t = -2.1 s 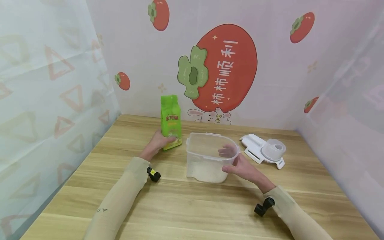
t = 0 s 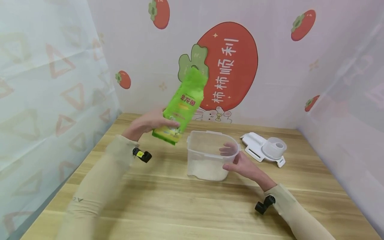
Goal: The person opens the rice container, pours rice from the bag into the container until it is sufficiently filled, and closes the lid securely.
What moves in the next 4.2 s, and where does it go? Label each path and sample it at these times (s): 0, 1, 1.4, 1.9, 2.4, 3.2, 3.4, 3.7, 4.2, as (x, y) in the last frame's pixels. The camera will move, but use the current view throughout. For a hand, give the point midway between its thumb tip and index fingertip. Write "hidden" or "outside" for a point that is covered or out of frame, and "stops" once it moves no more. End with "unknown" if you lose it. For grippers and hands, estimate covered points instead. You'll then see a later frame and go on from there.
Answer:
green rice bag: (181, 108) (192, 124) (194, 127) (195, 131) (197, 132) (198, 133) stops
left hand: (179, 121) (180, 131) (180, 134) (182, 134) (182, 134) (184, 135) (186, 135) stops

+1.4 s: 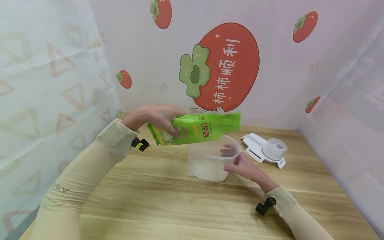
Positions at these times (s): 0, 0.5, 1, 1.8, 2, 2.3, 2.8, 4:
green rice bag: (195, 128) (197, 131) (198, 132) (200, 133) stops

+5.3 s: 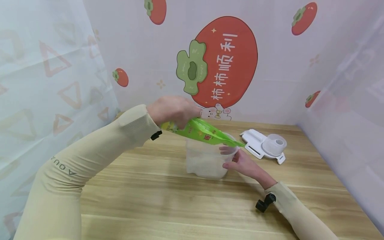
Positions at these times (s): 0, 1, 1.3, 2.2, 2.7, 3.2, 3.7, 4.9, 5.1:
left hand: (188, 126) (186, 125) (186, 125) (186, 129) (194, 134) (203, 127) (195, 126) stops

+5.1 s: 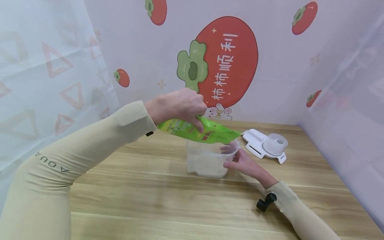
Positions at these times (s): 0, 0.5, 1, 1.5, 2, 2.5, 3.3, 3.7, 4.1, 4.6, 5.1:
green rice bag: (199, 130) (196, 129) (195, 128) (196, 128) (198, 128) (200, 130) (195, 133) (192, 128) (188, 126) (181, 122) (170, 125)
left hand: (196, 128) (195, 127) (193, 126) (196, 124) (197, 123) (200, 125) (191, 128) (184, 124) (180, 120) (170, 116) (159, 118)

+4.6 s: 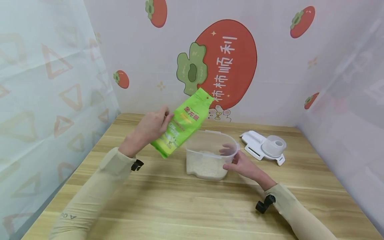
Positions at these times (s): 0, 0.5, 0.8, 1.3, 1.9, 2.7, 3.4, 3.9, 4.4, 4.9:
green rice bag: (182, 124) (171, 126) (166, 131) (164, 139) (162, 143) stops
left hand: (170, 118) (159, 120) (156, 124) (154, 132) (151, 136) (156, 137) (182, 150) (192, 151) (195, 148) (196, 150)
right hand: (223, 157) (223, 156) (223, 156) (223, 157) (223, 157) (224, 157) (227, 158) (240, 148) (261, 135) (267, 137)

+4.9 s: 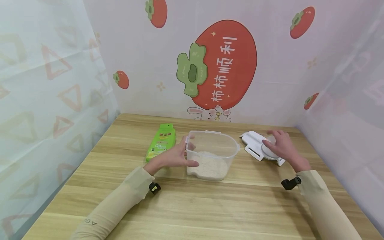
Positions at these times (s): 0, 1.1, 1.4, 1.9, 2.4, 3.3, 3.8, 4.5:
white lid with measuring cup: (263, 147) (262, 146) (264, 143) (262, 141) (259, 134) (243, 131) (225, 134) (216, 137)
right hand: (267, 137) (269, 139) (274, 135) (274, 133) (275, 124) (263, 119) (244, 121) (232, 126)

